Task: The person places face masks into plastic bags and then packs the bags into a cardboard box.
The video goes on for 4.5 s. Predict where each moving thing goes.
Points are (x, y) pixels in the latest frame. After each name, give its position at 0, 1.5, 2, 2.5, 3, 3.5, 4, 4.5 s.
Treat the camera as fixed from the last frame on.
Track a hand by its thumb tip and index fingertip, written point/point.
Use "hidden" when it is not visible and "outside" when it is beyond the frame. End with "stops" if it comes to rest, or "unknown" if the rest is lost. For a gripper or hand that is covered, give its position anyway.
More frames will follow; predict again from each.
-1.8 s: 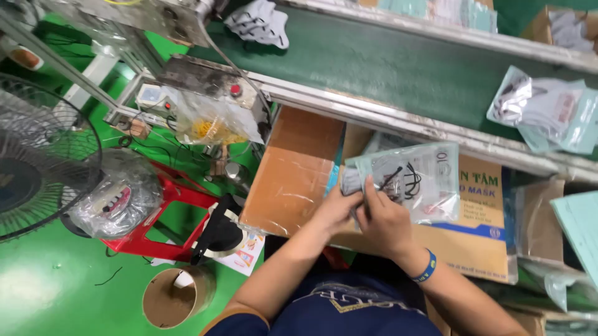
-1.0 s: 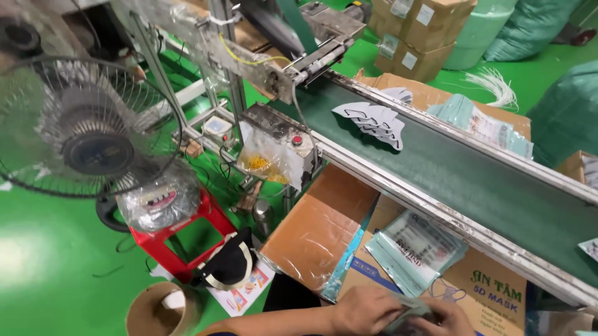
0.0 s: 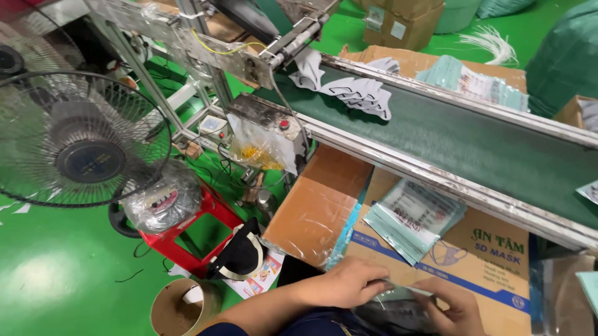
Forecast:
stack of grey masks: (397, 313) (551, 179) stops
teal plastic mask bag: (397, 306) (563, 181) stops
stack of grey masks: (360, 96) (395, 82) (392, 211) (366, 240) (394, 247) (380, 268) (390, 279) (383, 241)
teal plastic mask bag: hidden (425, 205) (425, 205) (425, 205) (425, 205) (426, 208) (423, 209) (416, 221)
left hand: (386, 286)/(382, 281) (387, 98)/(385, 71) (379, 237)/(388, 193) (357, 254)/(365, 217) (363, 276)/(371, 227) (370, 266)/(394, 231) (391, 278)/(397, 264) (370, 243)/(386, 232)
right hand: (420, 297)/(416, 290) (422, 200)/(437, 182) (391, 240)/(400, 232) (366, 251)/(372, 227) (376, 267)/(376, 252) (409, 240)/(413, 238) (410, 232)/(412, 220) (415, 230)/(406, 224)

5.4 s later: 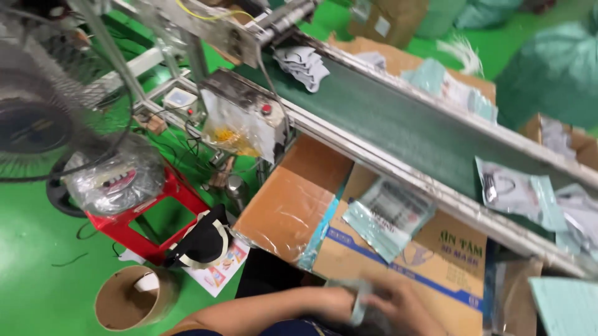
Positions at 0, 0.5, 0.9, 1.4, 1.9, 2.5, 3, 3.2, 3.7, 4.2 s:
stack of grey masks: (360, 317) (358, 310) (360, 301) (552, 187) stops
teal plastic mask bag: (360, 306) (362, 299) (363, 295) (554, 192) stops
stack of grey masks: (302, 67) (302, 67) (302, 67) (302, 67) (345, 92) (388, 183) (373, 224) (352, 229) (360, 244) (350, 252)
teal plastic mask bag: (388, 217) (388, 217) (388, 217) (388, 217) (388, 217) (388, 217) (388, 217) (388, 217) (388, 217) (402, 210)
left hand: (360, 321)/(359, 318) (356, 291)/(352, 283) (348, 279)/(346, 273) (346, 150)/(350, 125) (348, 95)/(356, 96) (375, 202)/(378, 160) (360, 253)/(379, 199) (337, 247)/(350, 198) (335, 254)/(343, 223) (347, 248)/(357, 221)
right hand: (368, 298)/(369, 269) (375, 288)/(373, 281) (387, 309)/(389, 274) (489, 263)/(518, 260) unknown

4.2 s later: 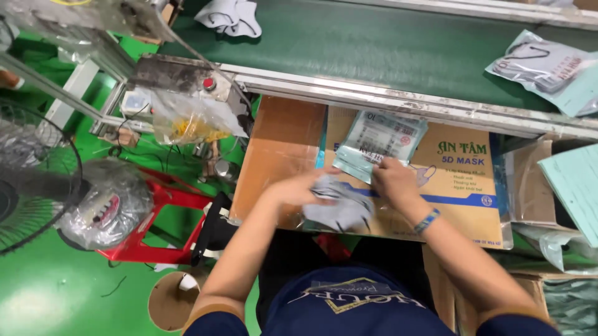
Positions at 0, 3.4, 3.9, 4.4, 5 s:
stack of grey masks: (338, 205) (357, 234) (347, 237) (405, 199) (522, 63)
teal plastic mask bag: (378, 146) (355, 222) (347, 223) (402, 191) (532, 64)
stack of grey masks: (229, 17) (229, 17) (229, 17) (229, 17) (287, 18)
left hand: (333, 203)/(338, 172) (330, 232)/(334, 218) (309, 229)/(298, 230) (333, 207)/(333, 192) (277, 43)/outside
right hand: (373, 176)/(374, 171) (388, 222)/(381, 204) unknown

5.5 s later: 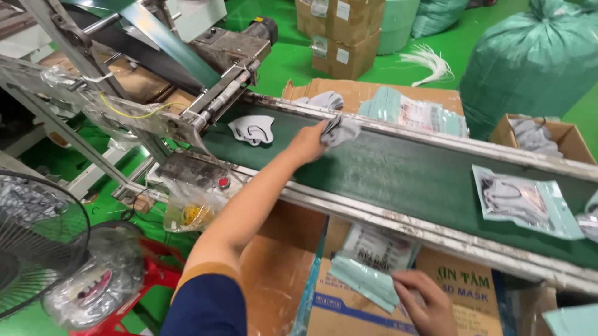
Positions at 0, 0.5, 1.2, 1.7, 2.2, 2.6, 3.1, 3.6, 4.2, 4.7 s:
stack of grey masks: (338, 131) (351, 267) outside (367, 332) outside (365, 325) (352, 326) outside outside outside
teal plastic mask bag: (374, 261) (374, 261) (374, 261) (374, 261) (374, 261) (374, 261) (374, 261) (379, 262) (385, 259) (381, 272)
left hand: (326, 142)/(330, 123) (329, 295)/(314, 230) outside/(333, 293) outside/(331, 290) (334, 319)/(343, 293) outside/(323, 281) (339, 329)/(338, 297) outside/(341, 295) outside/(371, 314) outside/(356, 313)
right hand: (399, 288)/(398, 278) (368, 294)/(366, 282) outside/(341, 307) (361, 331)/(363, 317) outside/(350, 319) outside/(370, 318) (360, 326)/(357, 310) (383, 290)/(376, 273) (392, 266)/(384, 257) (380, 282)/(382, 273)

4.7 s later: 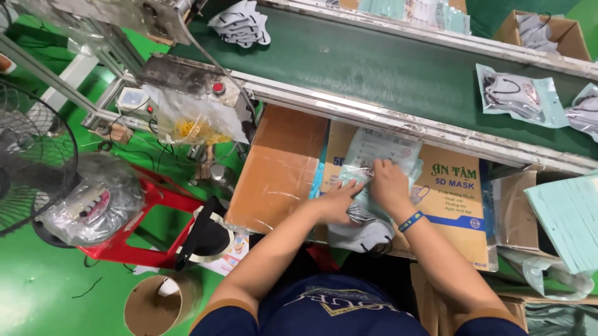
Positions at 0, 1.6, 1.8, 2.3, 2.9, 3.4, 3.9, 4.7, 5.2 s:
stack of grey masks: (363, 231) (350, 180) (361, 209) (369, 259) (363, 246) (466, 95) stops
teal plastic mask bag: (378, 168) (377, 179) (358, 210) (371, 252) (362, 243) (456, 93) stops
stack of grey masks: (240, 25) (240, 25) (240, 25) (240, 25) (240, 25) (300, 29) (363, 18) (329, 212) (333, 197)
left hand: (358, 229)/(353, 207) (343, 186)/(345, 175) (353, 215)/(365, 210) (355, 254)/(359, 237) (353, 231)/(350, 227) (312, 36)/(311, 28) (345, 56)/(343, 30) (324, 222)/(321, 185) (318, 220)/(314, 193)
right hand: (376, 178)/(378, 170) (351, 201)/(353, 176) (345, 244)/(338, 217) (382, 240)/(377, 230) (442, 215)/(438, 204) (469, 194)/(465, 190) (403, 171)/(414, 150) (330, 222)/(329, 193) (334, 219)/(338, 198)

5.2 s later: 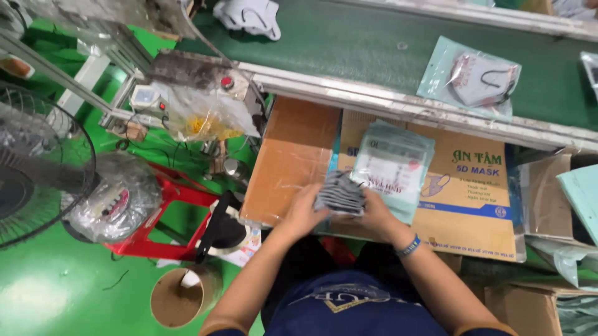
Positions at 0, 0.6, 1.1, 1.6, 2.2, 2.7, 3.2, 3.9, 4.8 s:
stack of grey masks: (341, 194) (335, 216) (382, 254) (367, 205) (397, 178) (401, 257) (388, 271) (451, 225) (483, 54)
teal plastic mask bag: (392, 168) (393, 169) (395, 168) (418, 202) (399, 175) (402, 246) (389, 262) (454, 212) (473, 56)
stack of grey masks: (248, 16) (248, 16) (248, 16) (248, 16) (248, 16) (248, 16) (248, 16) (248, 16) (309, 28)
left hand: (329, 214)/(325, 187) (327, 214)/(331, 185) (362, 247)/(371, 234) (356, 205)/(366, 192) (370, 204)/(379, 193) (386, 239)/(387, 224) (380, 246)/(375, 242) (417, 190)/(397, 193) (310, 31)/(327, 15)
right hand: (346, 213)/(349, 191) (392, 209)/(391, 200) (393, 202)/(394, 189) (398, 187)/(387, 182) (375, 216)/(372, 191) (407, 236)/(403, 229) (422, 241)/(415, 233) (502, 232)/(492, 219) unknown

